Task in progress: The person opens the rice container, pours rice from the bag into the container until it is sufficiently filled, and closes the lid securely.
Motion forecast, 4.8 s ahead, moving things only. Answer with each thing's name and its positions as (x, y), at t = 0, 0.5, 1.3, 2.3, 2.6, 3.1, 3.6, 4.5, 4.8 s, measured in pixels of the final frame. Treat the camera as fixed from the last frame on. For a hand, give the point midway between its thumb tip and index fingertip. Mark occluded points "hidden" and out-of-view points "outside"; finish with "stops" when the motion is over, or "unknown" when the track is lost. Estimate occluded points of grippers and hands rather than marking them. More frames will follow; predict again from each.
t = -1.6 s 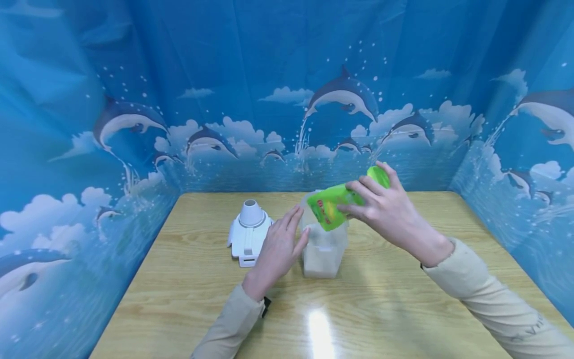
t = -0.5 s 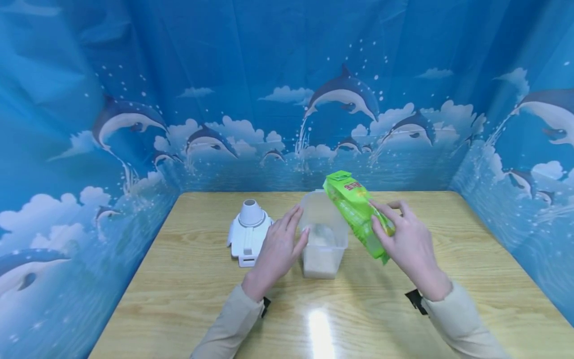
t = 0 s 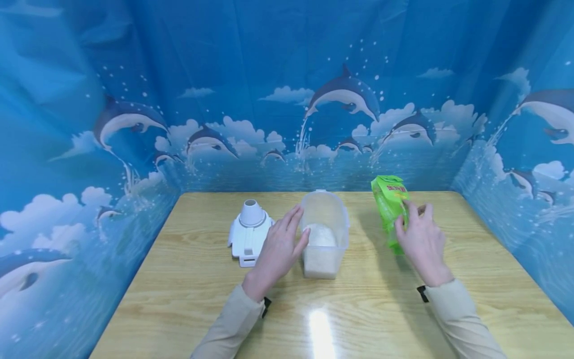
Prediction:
green rice bag: (392, 209) (394, 232) (392, 233) (402, 234) stops
left hand: (306, 218) (305, 218) (306, 218) (305, 218) (306, 218) (305, 218) (279, 207) (246, 238) (248, 233)
right hand: (402, 208) (400, 222) (393, 234) (375, 229) (352, 225) (342, 229) stops

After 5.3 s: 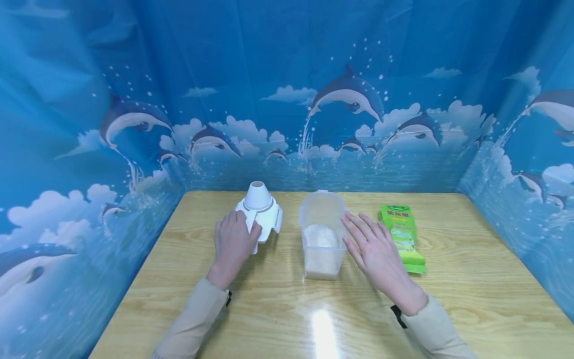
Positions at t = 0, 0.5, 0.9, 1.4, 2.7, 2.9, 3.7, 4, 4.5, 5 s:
white lid with conical cup: (259, 213) (266, 208) (287, 205) (313, 208) (326, 212) (325, 215) stops
left hand: (248, 225) (254, 221) (272, 218) (299, 218) (330, 228) (328, 230) (306, 215) (301, 215) (307, 226) (303, 232)

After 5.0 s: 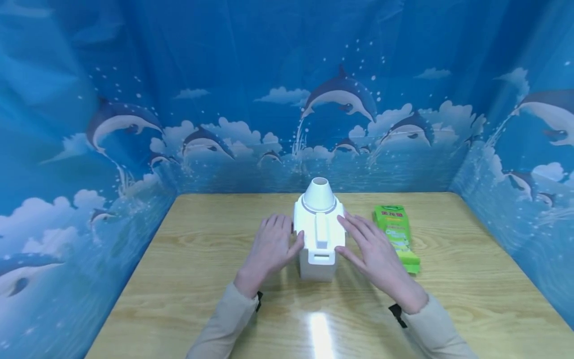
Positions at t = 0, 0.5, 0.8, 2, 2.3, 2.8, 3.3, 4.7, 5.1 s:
left hand: (298, 234) (295, 234) (297, 233) (307, 223) stops

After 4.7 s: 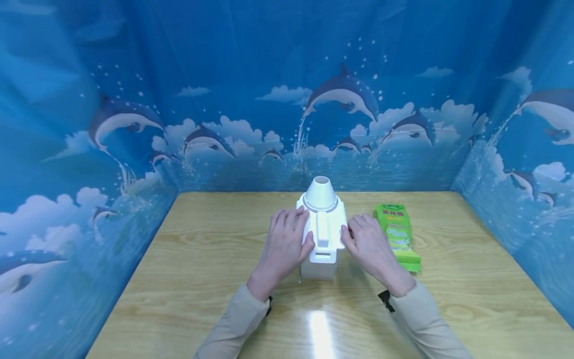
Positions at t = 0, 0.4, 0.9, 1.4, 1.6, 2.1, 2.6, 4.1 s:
translucent plastic rice container: (318, 270) (318, 270) (318, 270) (324, 270) (324, 267) (320, 258) stops
left hand: (308, 222) (309, 222) (317, 224) (323, 230) (320, 229) (307, 225) (299, 220) (293, 221)
right hand: (347, 234) (343, 232) (343, 215) (344, 217) (346, 222) (347, 233) (358, 207) (353, 224)

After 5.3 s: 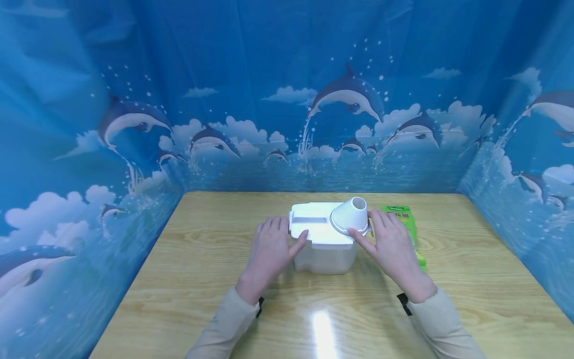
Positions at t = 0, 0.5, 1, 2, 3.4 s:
white lid with conical cup: (330, 220) (330, 221) (330, 221) (329, 221) (325, 185)
translucent plastic rice container: (326, 257) (326, 258) (326, 257) (325, 257) (322, 217)
left hand: (297, 231) (299, 220) (300, 220) (295, 230) (295, 193)
right hand: (358, 225) (365, 234) (363, 238) (360, 235) (352, 196)

